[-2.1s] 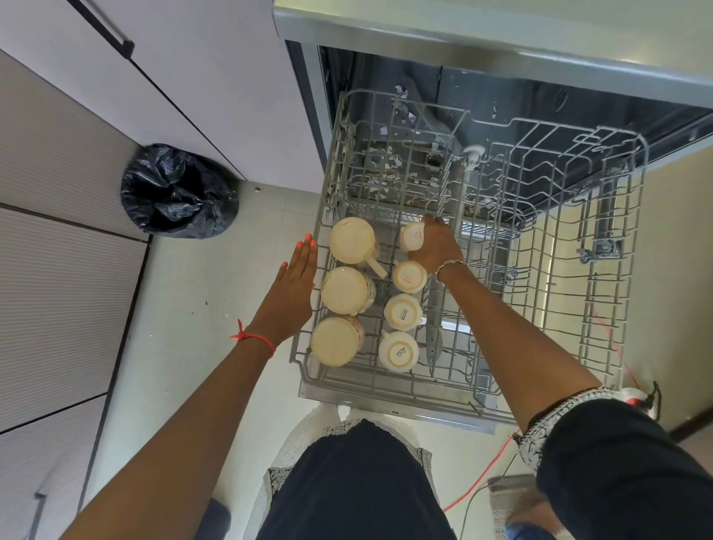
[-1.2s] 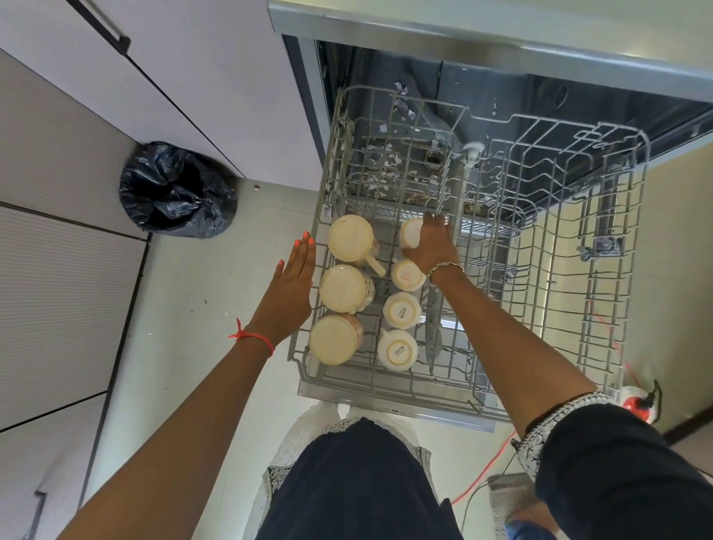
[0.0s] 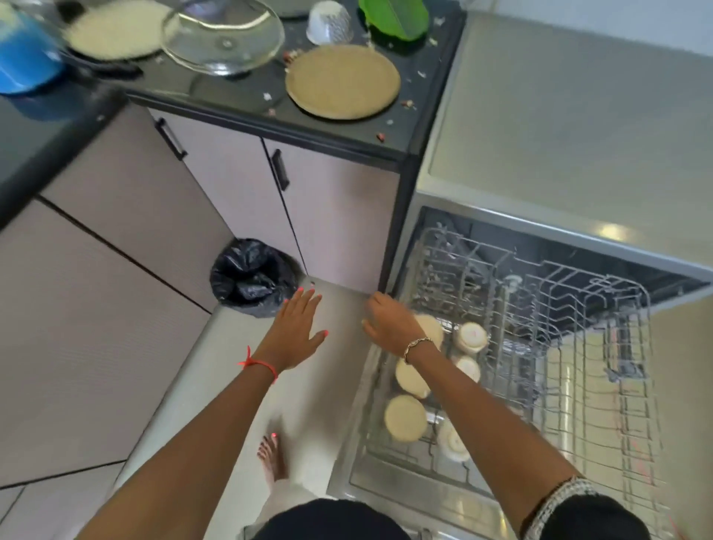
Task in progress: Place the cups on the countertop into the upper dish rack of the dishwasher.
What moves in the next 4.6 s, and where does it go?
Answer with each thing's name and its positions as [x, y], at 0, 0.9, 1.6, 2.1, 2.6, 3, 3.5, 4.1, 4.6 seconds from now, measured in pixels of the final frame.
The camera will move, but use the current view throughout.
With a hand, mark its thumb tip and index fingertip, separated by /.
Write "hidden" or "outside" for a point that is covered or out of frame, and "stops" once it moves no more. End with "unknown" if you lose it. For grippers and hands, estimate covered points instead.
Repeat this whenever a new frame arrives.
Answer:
small white patterned cup: hidden outside outside outside outside outside outside outside [280, 41]
left hand: [329, 328]/[317, 293] [123, 125]/[113, 95] outside outside [179, 5]/outside [180, 7]/outside outside outside [192, 95]/[173, 47]
right hand: [368, 317]/[373, 309] [150, 112]/[160, 115] outside outside outside outside outside outside [261, 55]/[268, 16]

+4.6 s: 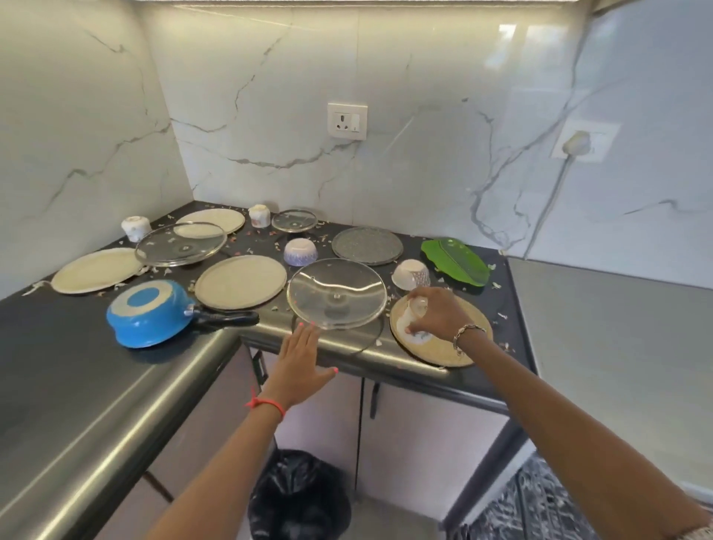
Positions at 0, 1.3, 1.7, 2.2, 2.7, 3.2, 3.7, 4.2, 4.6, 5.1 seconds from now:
small white patterned cup: [418, 318] outside outside outside outside outside outside stops
left hand: [336, 363]/[320, 321] outside outside outside stops
right hand: [406, 332]/[406, 300] outside outside outside outside outside outside outside outside outside

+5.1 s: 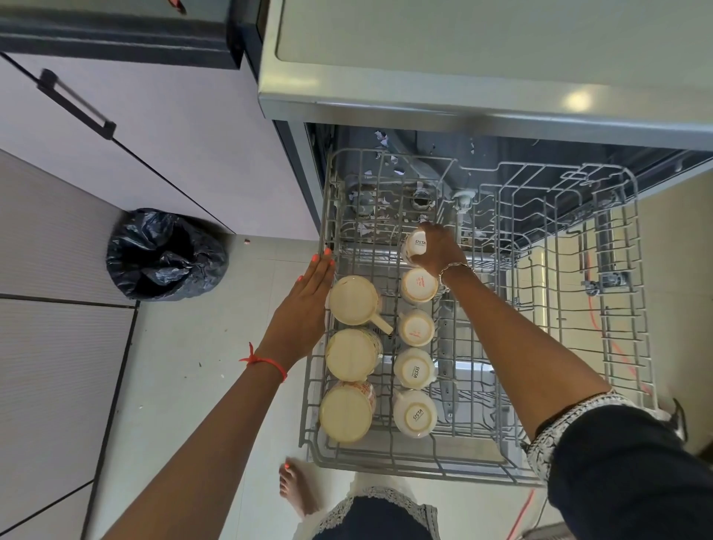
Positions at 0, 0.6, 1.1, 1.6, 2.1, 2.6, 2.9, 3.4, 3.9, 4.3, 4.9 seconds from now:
left hand: [317, 300]/[327, 256] [302, 305]/[296, 260] [84, 350]/[97, 283] outside outside outside outside outside outside outside outside
right hand: [412, 257]/[422, 222] [382, 254]/[398, 217] [161, 318]/[176, 285] outside outside outside outside outside outside outside outside

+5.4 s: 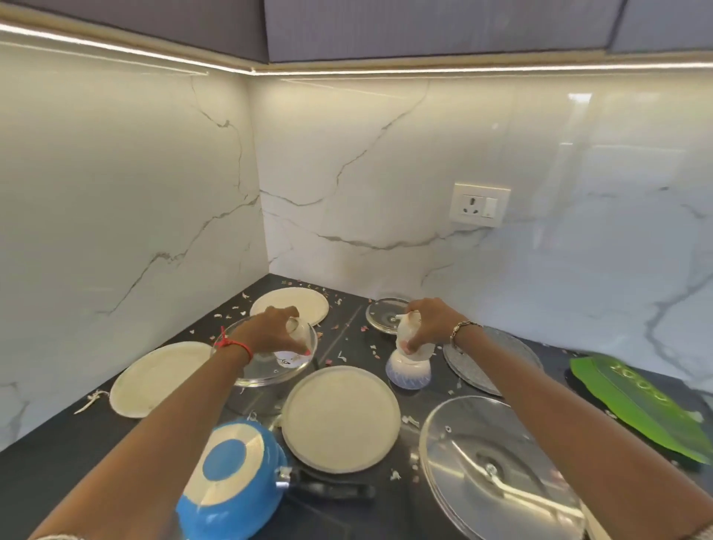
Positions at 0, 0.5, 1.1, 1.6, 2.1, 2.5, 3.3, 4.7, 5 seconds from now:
small white floral teacup: [413, 336] [545, 496] outside hidden hidden hidden outside outside outside
wide white printed teacup: [293, 343] [379, 499] outside hidden hidden hidden outside outside outside
left hand: [311, 355]/[298, 320] [415, 523]/[375, 444] outside unknown
right hand: [403, 349]/[406, 315] [531, 520]/[513, 443] outside unknown

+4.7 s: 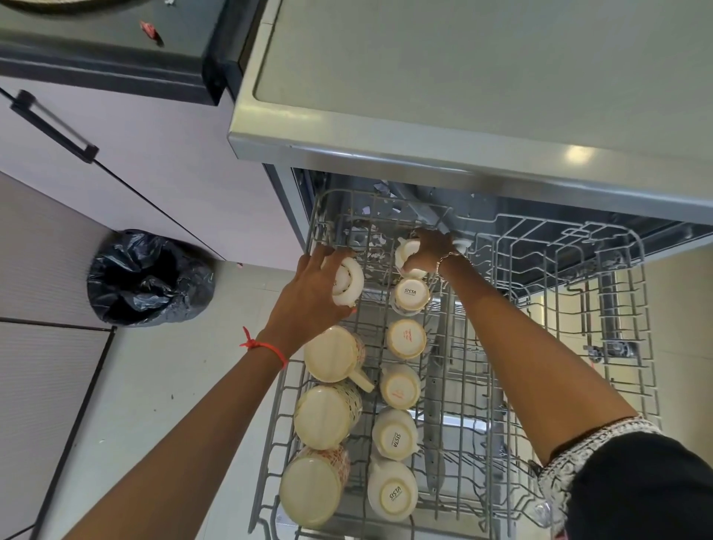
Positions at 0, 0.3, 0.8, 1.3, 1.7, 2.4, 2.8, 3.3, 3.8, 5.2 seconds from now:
wide white printed teacup: [346, 282] [345, 277] [345, 284] [348, 290] [337, 304] stops
left hand: [352, 309]/[347, 251] [355, 308]/[342, 240] [362, 319]/[340, 227] [312, 321]/[293, 276] [321, 333]/[298, 276] [303, 331]/[286, 283] [242, 473]/[239, 354] [73, 470]/[33, 387] outside outside
right hand: [401, 268]/[413, 232] [368, 290]/[351, 238] [349, 314]/[338, 253] [357, 314]/[341, 264] [342, 327]/[331, 280] [364, 320]/[340, 275] [329, 394]/[319, 362] [125, 454]/[155, 379] outside outside

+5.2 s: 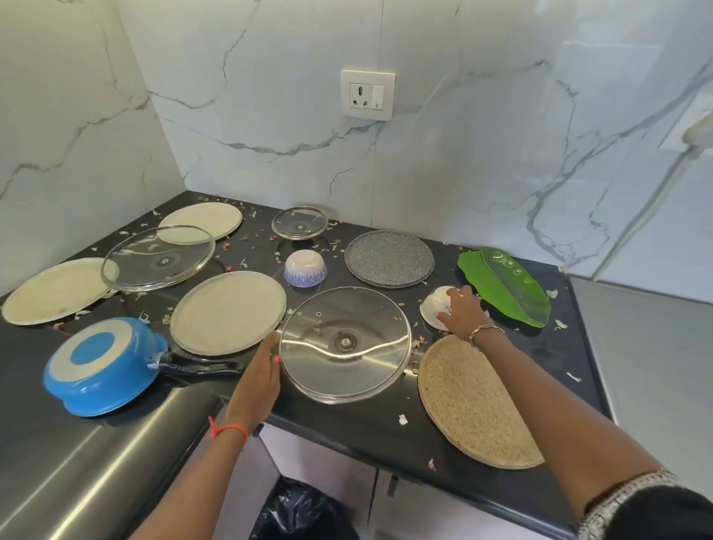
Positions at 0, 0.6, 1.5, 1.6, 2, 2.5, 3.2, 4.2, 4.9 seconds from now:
white bowl with gray pattern: [442, 307] [441, 307] [485, 391] [493, 421] outside outside outside outside outside
left hand: [278, 355]/[280, 329] [278, 375]/[283, 351] [283, 491]/[266, 435] [287, 535]/[266, 468] outside outside outside outside outside
right hand: [438, 314]/[450, 292] [428, 321]/[441, 282] [467, 424]/[481, 351] [475, 460]/[489, 379] outside outside outside outside outside

